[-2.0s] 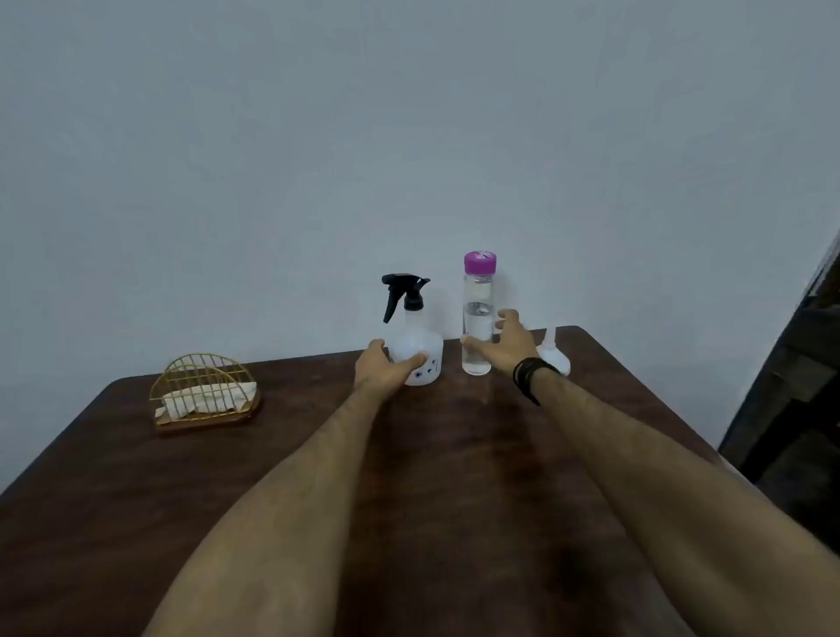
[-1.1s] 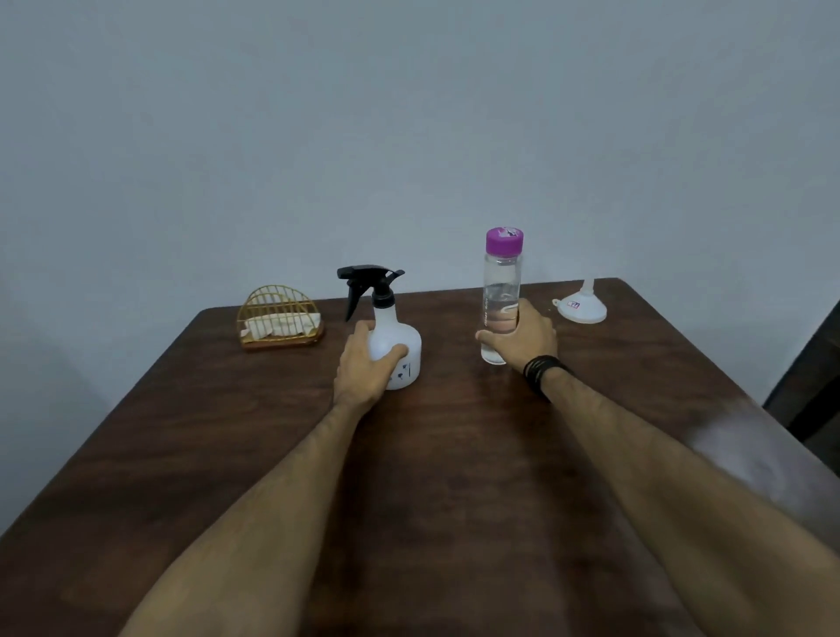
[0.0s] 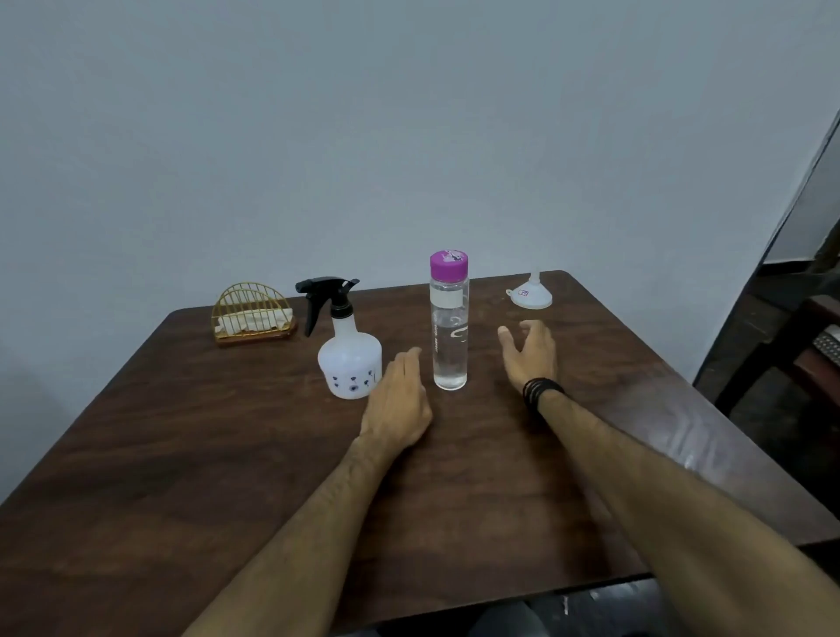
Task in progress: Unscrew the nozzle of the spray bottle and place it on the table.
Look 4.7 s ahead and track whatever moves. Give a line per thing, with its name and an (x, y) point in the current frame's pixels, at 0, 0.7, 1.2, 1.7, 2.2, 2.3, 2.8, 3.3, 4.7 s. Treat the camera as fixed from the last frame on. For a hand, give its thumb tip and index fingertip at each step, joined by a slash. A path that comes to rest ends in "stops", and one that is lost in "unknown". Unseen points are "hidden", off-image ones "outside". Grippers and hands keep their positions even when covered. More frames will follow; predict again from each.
white spray bottle: (349, 361) (349, 361) (349, 361) (349, 361) (349, 361) (349, 361) (378, 390) (377, 395) (373, 386)
black spray nozzle with tube: (327, 294) (327, 294) (327, 294) (327, 294) (327, 294) (327, 294) (354, 319) (353, 320) (251, 192)
white plastic funnel: (532, 294) (531, 288) (516, 326) (511, 384) (516, 390) stops
left hand: (422, 386)/(419, 351) (424, 363)/(414, 338) (424, 365)/(413, 342) (416, 375)/(411, 366) (352, 335)/(296, 355) (359, 328)/(290, 330) (386, 360)/(383, 349) (370, 347)/(370, 336) (264, 209)/(263, 221)
right hand: (505, 327)/(518, 328) (511, 290)/(543, 278) (501, 333)/(523, 319) (497, 397)/(520, 372) (443, 402)/(462, 384) (407, 409)/(418, 387) (361, 407)/(382, 341) (361, 412)/(377, 361) (349, 411)/(379, 359)

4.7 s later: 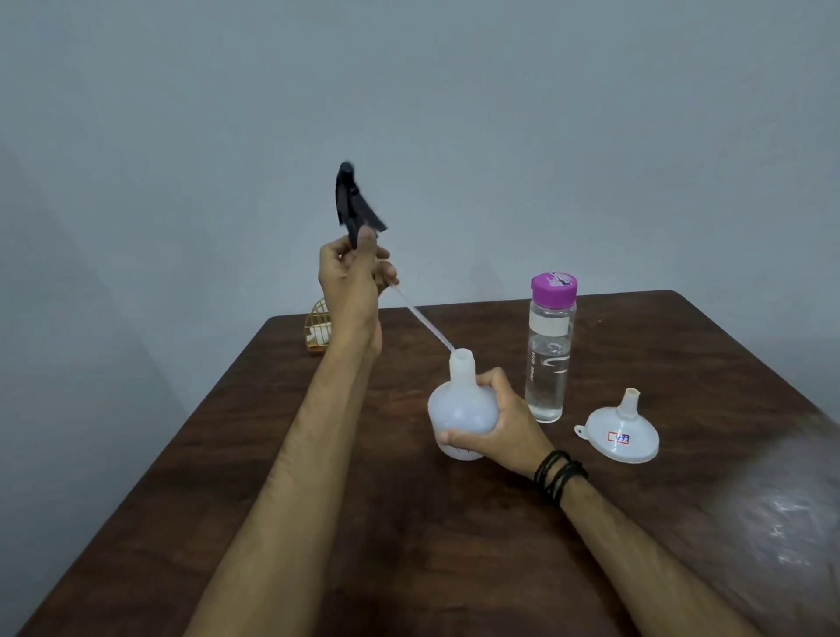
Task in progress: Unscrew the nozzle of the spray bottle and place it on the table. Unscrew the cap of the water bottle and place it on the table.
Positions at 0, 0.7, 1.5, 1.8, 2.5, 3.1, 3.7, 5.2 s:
white spray bottle: (462, 411) (463, 412) (449, 425) (457, 430) stops
black spray nozzle with tube: (357, 213) (360, 388) (359, 394) stops
purple bottle cap: (554, 289) (554, 289) (554, 289) (554, 289) (558, 293) (561, 302) (561, 299) (411, 307)
left hand: (369, 230)/(366, 241) (376, 390)/(366, 418) (397, 327)/(385, 350) (521, 279)/(489, 261) (581, 301)/(547, 257) (570, 329)/(559, 262) (576, 321)/(567, 271) (422, 302)/(405, 283)
right hand: (440, 438)/(470, 384) (441, 437)/(471, 385) (430, 462)/(453, 391) (503, 369)/(524, 353) (532, 339)/(561, 308) (521, 348)/(564, 319) (531, 344)/(567, 318) (525, 352)/(574, 317)

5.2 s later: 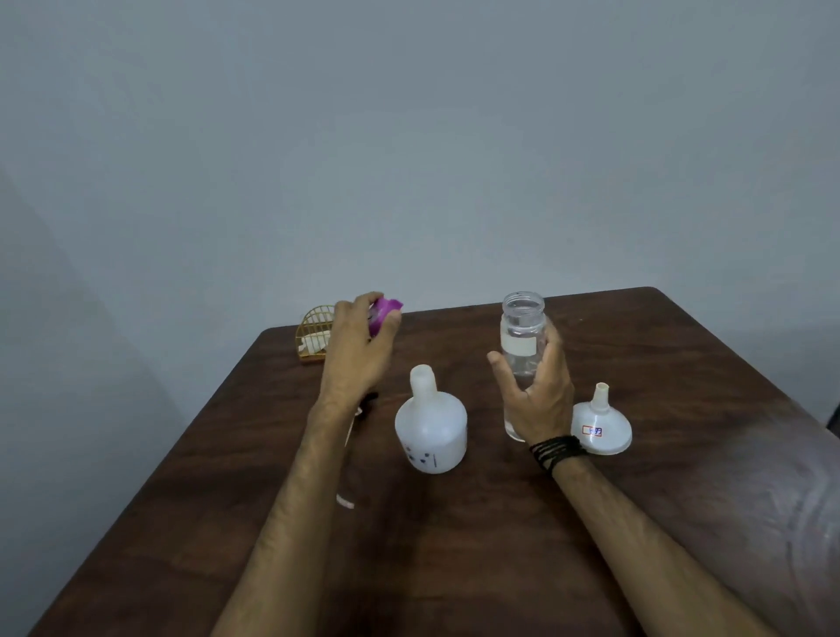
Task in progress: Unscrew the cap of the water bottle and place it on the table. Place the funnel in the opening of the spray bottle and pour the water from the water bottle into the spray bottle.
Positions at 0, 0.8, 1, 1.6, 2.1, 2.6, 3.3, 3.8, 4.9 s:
purple bottle cap: (383, 314) (379, 421) (370, 423) stops
white plastic funnel: (601, 426) (601, 426) (601, 426) (601, 426) (601, 426) (579, 422) (484, 364) (430, 329) (421, 341)
left hand: (396, 309)/(381, 292) (393, 432)/(372, 397) (386, 396)/(379, 372) (458, 398)/(437, 389) (459, 401)/(435, 386) (459, 400)/(436, 387) (459, 401)/(442, 397) (455, 400)/(441, 394) (453, 392)/(436, 378)
right hand: (495, 351)/(541, 317) (493, 366)/(536, 333) (493, 366)/(535, 333) (495, 363)/(536, 329) (577, 380)/(593, 366) (593, 416)/(606, 416) (470, 401)/(494, 333) (417, 365)/(438, 309) (438, 376)/(499, 302)

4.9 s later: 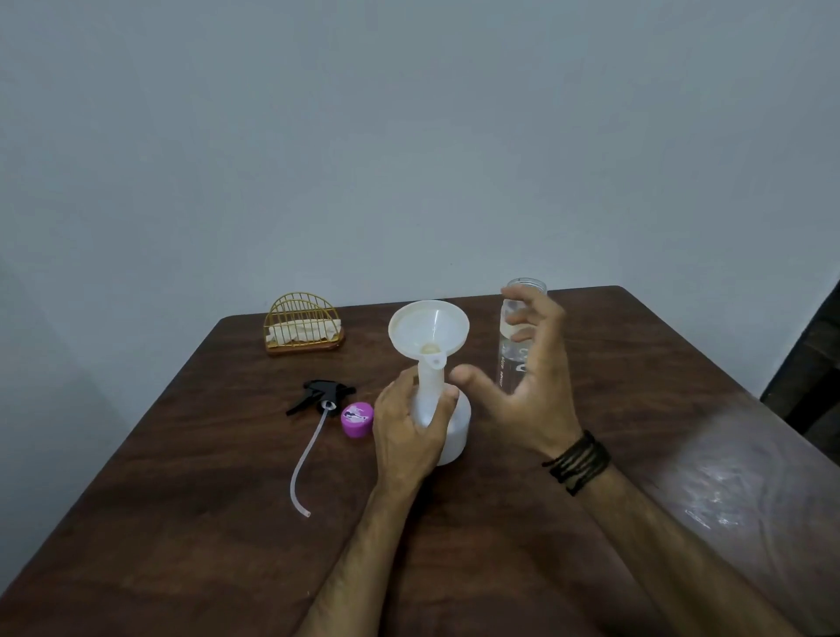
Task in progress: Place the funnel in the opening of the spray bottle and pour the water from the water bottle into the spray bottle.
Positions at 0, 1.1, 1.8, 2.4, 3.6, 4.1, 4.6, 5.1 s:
clear water bottle: (517, 347) (518, 306) (525, 285) (532, 280) (541, 272) (541, 271) (542, 266) (542, 263)
left hand: (453, 385)/(430, 371) (440, 352)/(445, 355) stops
right hand: (451, 368)/(511, 292) (484, 320)/(504, 278) (506, 309)/(488, 263) (520, 308)/(488, 265) (532, 299)/(497, 254) (528, 298)/(495, 255) (528, 289)/(496, 251) (534, 290)/(495, 250)

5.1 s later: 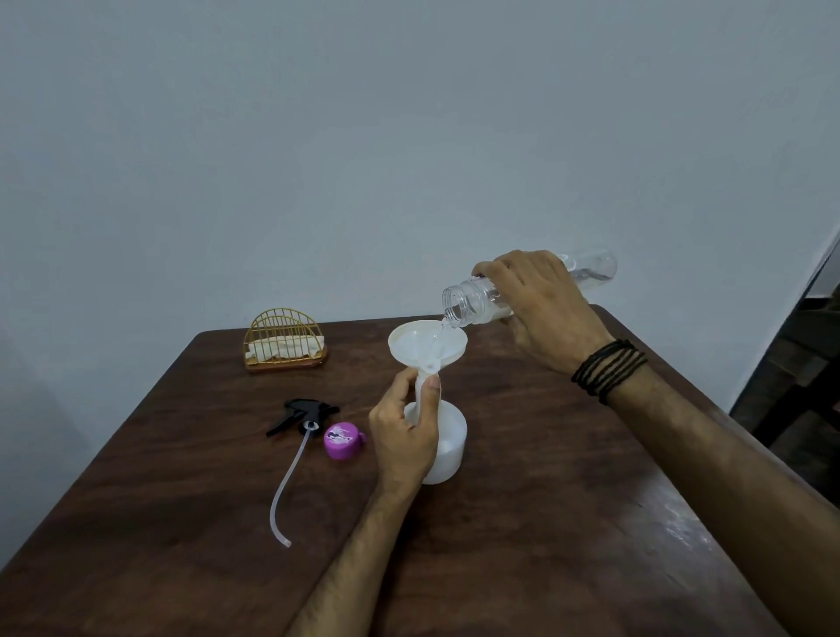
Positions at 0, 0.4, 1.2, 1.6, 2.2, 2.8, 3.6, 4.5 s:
clear water bottle: (529, 286) (529, 283) (527, 277) (527, 274) (526, 256) (516, 291) (522, 360) (531, 364)
right hand: (521, 312)/(483, 273) (517, 307)/(482, 272) (517, 299)/(480, 269) (516, 298)/(477, 269) (515, 286)/(471, 263) (507, 316)/(470, 281) (493, 356)/(519, 319) (442, 383)/(440, 353)

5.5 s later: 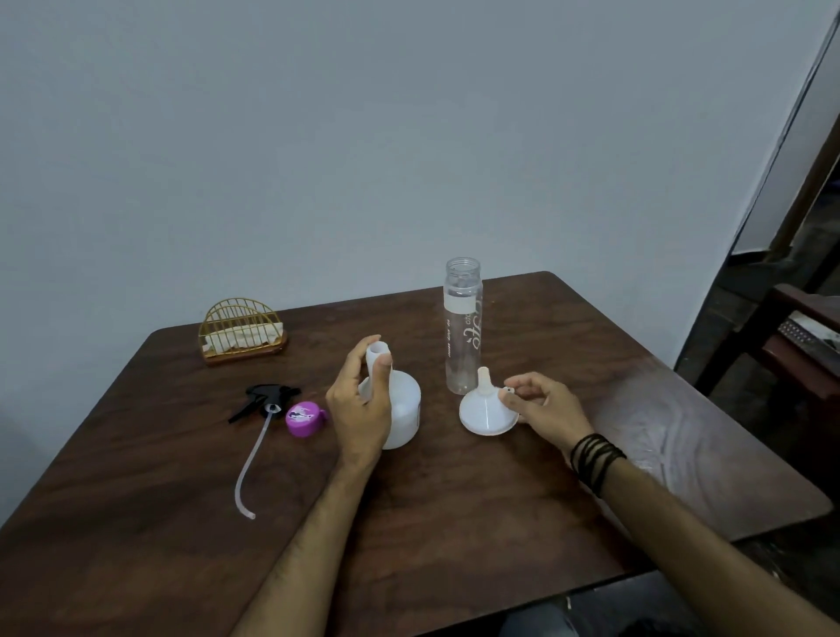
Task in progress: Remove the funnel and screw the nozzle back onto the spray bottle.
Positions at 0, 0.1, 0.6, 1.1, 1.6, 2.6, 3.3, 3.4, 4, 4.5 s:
black spray nozzle with tube: (265, 399) (265, 399) (265, 399) (265, 399) (284, 401) (286, 200) (298, 167) (300, 176) (372, 310) (377, 321)
white plastic funnel: (487, 407) (488, 409) (502, 399) stops
left hand: (380, 352)/(376, 337) (381, 352)/(375, 338) (387, 354)/(374, 341) (342, 359)/(345, 351) (311, 393)/(286, 385) (287, 226)/(306, 219) (293, 196)/(314, 190) (296, 207)/(316, 200) (381, 334)/(378, 313) (383, 345)/(384, 328)
right hand: (500, 395)/(505, 384) (507, 398)/(510, 384) (490, 401)/(505, 362) (363, 407)/(397, 345) (367, 397)/(386, 374) (390, 355)/(406, 322) (379, 328)/(375, 318) (382, 333)/(378, 325) (369, 365)/(369, 353) (372, 371)/(375, 362)

